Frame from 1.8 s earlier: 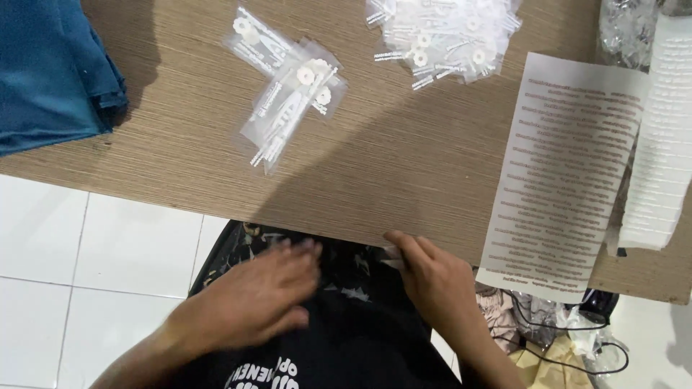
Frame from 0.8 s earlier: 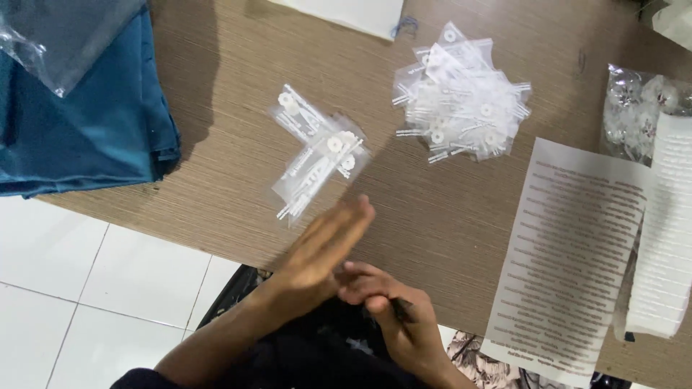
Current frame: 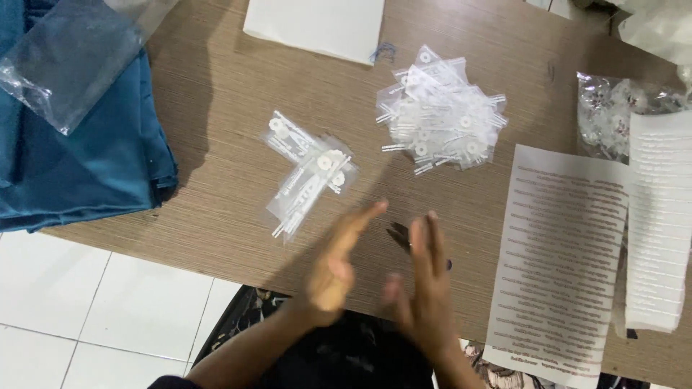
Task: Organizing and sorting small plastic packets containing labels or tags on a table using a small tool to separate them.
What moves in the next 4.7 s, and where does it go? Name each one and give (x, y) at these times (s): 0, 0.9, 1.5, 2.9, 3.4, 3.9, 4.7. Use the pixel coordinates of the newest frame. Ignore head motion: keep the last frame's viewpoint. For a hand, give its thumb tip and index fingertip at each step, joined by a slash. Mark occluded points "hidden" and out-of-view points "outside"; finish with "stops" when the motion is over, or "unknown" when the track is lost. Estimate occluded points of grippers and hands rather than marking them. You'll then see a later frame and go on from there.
left hand: (347, 253)/(377, 206) (421, 282)/(434, 198) (405, 374)/(426, 357) (381, 274)/(412, 207) (441, 376)/(453, 313) (352, 266)/(356, 216) (272, 110)/(271, 78)
right hand: (391, 272)/(417, 224) (490, 342)/(475, 312) (607, 275)/(561, 264) unknown

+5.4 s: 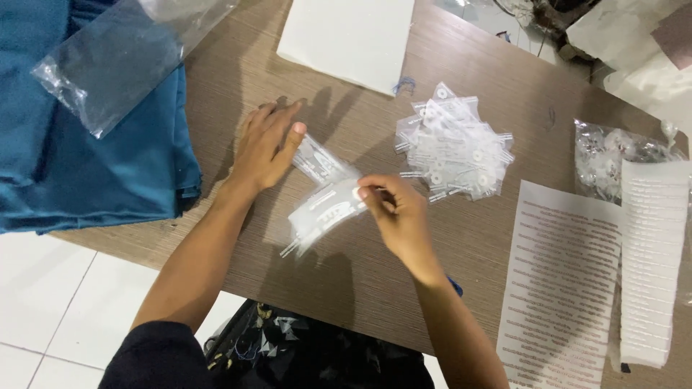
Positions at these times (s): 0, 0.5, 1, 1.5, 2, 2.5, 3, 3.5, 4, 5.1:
blue thread snips: (452, 284) (452, 284) (452, 284) (452, 284) (452, 284) (446, 260) (537, 252) (512, 253) (463, 272) (463, 278)
clear printed label: (328, 213) (381, 204) (403, 208) (394, 195) (354, 145) (388, 178) (420, 253) (434, 280) (408, 298) (404, 303)
clear printed label: hidden hidden hidden (427, 204) (411, 209) (422, 193) stops
left hand: (302, 124)/(301, 105) (384, 151)/(414, 214) (418, 165)/(435, 219) (398, 150)/(424, 192) (348, 144)/(379, 128) (420, 232)/(399, 162) (397, 316)/(442, 219) (444, 281)/(439, 277) (433, 275)/(431, 279) (433, 279)/(426, 289)
right hand: (362, 194)/(361, 185) (421, 177)/(421, 167) (441, 192)/(441, 174) (449, 211)/(444, 214) (452, 209)/(466, 197) (430, 267)/(442, 272) (481, 249)/(478, 272) (480, 259)/(453, 267) (451, 271)/(439, 292) (445, 281)/(445, 300)

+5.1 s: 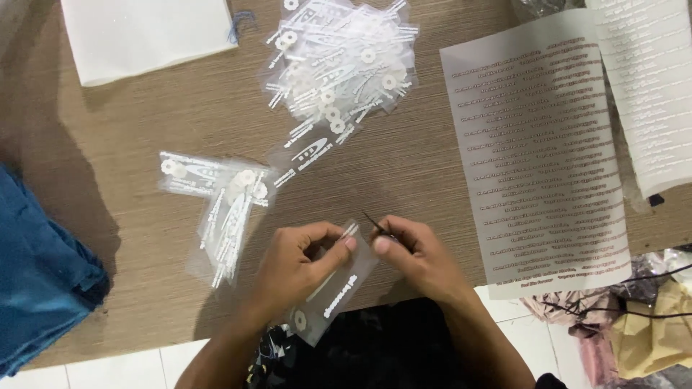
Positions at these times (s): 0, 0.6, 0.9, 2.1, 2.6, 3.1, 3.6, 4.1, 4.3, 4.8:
blue thread snips: (382, 229) (379, 74) (353, 123) (320, 169) (322, 153) (314, 157) (287, 184) (323, 177) (326, 157) (328, 160)
clear printed label: (332, 286) (349, 78) hidden hidden hidden hidden hidden hidden hidden hidden
clear printed label: (306, 151) (306, 151) (306, 151) (305, 166) (299, 137) (270, 146) (274, 185) (300, 188) (302, 186) (308, 198)
left hand: (355, 244)/(356, 255) (269, 177)/(243, 145) (313, 197)/(279, 138) (243, 213)/(229, 180) (264, 207)/(249, 173) (274, 136)/(291, 139) (280, 149)/(296, 160) (302, 160)/(310, 167) (306, 164)/(314, 176) (319, 171)/(325, 186)
right hand: (374, 236)/(383, 256) (367, 68)/(376, 75) (355, 109)/(358, 118) (325, 181)/(318, 140) (320, 152)/(349, 155) (303, 150)/(317, 131) (300, 169)/(330, 186) (348, 136)/(352, 169) (350, 143)/(354, 176) (345, 151)/(355, 185)

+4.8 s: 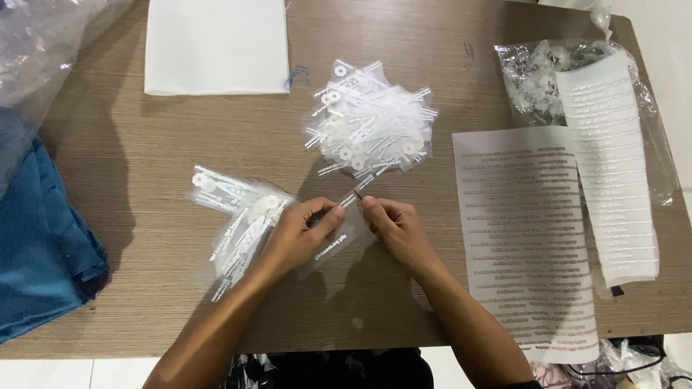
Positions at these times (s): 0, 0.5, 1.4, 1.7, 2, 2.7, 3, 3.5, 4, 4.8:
blue thread snips: (363, 201) (367, 198) (370, 215) (382, 201) (390, 238) (376, 201) (373, 209) (369, 211) (366, 214) (370, 204)
clear printed label: (330, 232) (329, 235) (313, 203) (321, 194) (332, 264) (334, 238) (326, 235) (328, 236) (328, 243) (330, 244)
left hand: (344, 210)/(344, 225) (339, 210)/(342, 224) (317, 178)/(315, 177) (342, 195)/(334, 196) (277, 184)/(345, 197) (347, 224)/(346, 224) (342, 215)/(341, 223) (342, 215)/(341, 223) (343, 219)/(343, 223) (345, 223)/(346, 221)
right hand: (366, 198)/(368, 229) (369, 197)/(370, 228) (346, 230)/(347, 229) (358, 215)/(358, 219) (371, 248)/(375, 255) (367, 205)/(373, 226) (376, 202)/(378, 233) (372, 206)/(378, 235) (368, 208)/(374, 237) (374, 202)/(378, 230)

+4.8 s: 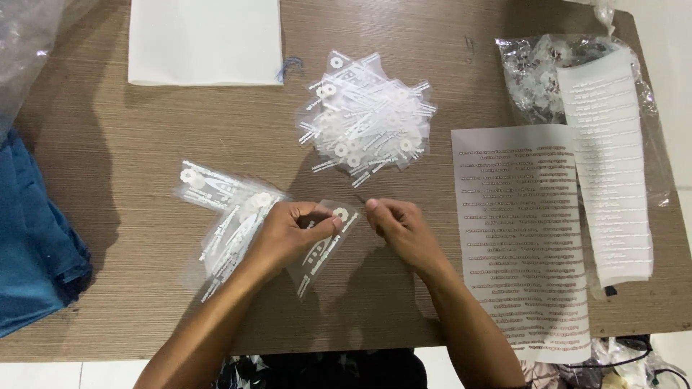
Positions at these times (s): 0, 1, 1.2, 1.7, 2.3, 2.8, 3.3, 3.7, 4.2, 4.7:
blue thread snips: (365, 203) (402, 195) (387, 199) (352, 210) (310, 223) (292, 200) (355, 166) (382, 181) (377, 206) (363, 205)
clear printed label: hidden hidden hidden hidden (250, 222) (233, 222) (273, 158) (314, 167) (329, 229) (321, 242)
left hand: (339, 224)/(341, 221) (201, 201)/(195, 181) (206, 203)/(190, 178) (246, 249)/(218, 199) (242, 252)/(231, 198) (173, 183)/(167, 168) (224, 201)/(227, 166) (319, 163)/(327, 166) (341, 196)/(344, 202) (341, 211)/(346, 213)
right hand: (369, 201)/(373, 230) (381, 179)/(383, 198) (353, 250)/(333, 231) (333, 270)/(320, 255) (287, 233)/(288, 210) (273, 211)/(275, 190) (319, 168)/(325, 157) (356, 178)/(360, 179) (358, 210)/(358, 218) (366, 201)/(369, 229)

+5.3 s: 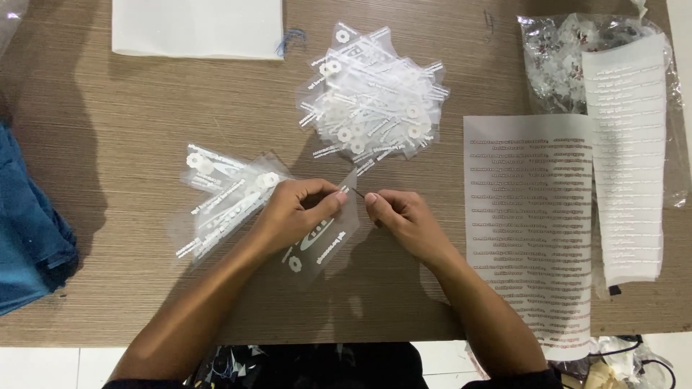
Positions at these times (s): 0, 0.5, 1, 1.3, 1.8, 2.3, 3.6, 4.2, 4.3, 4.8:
blue thread snips: (362, 196) (359, 193) (358, 195) (355, 195) (356, 194) (428, 164) (272, 178) (320, 174) (334, 165) (368, 186)
clear printed label: (319, 232) (320, 236) (318, 239) (318, 241) (319, 246) (369, 174) hidden hidden hidden hidden
clear printed label: hidden hidden hidden hidden hidden hidden (232, 205) (260, 189) (272, 170) (315, 162)
left hand: (343, 197)/(348, 200) (344, 197)/(350, 199) (345, 198)/(349, 202) (343, 198)/(347, 204) (347, 203)/(349, 207) (333, 200)/(337, 194) (375, 303)/(372, 290) (364, 299)/(357, 292) (369, 286)/(361, 283) (298, 156)/(311, 164)
right hand: (369, 194)/(371, 223) (367, 191)/(368, 221) (364, 194)/(372, 223) (364, 196)/(371, 225) (362, 195)/(366, 219) (401, 163)/(403, 167) (253, 199)/(254, 153) (285, 189)/(301, 163) (298, 183)/(314, 162) (326, 208)/(336, 184)

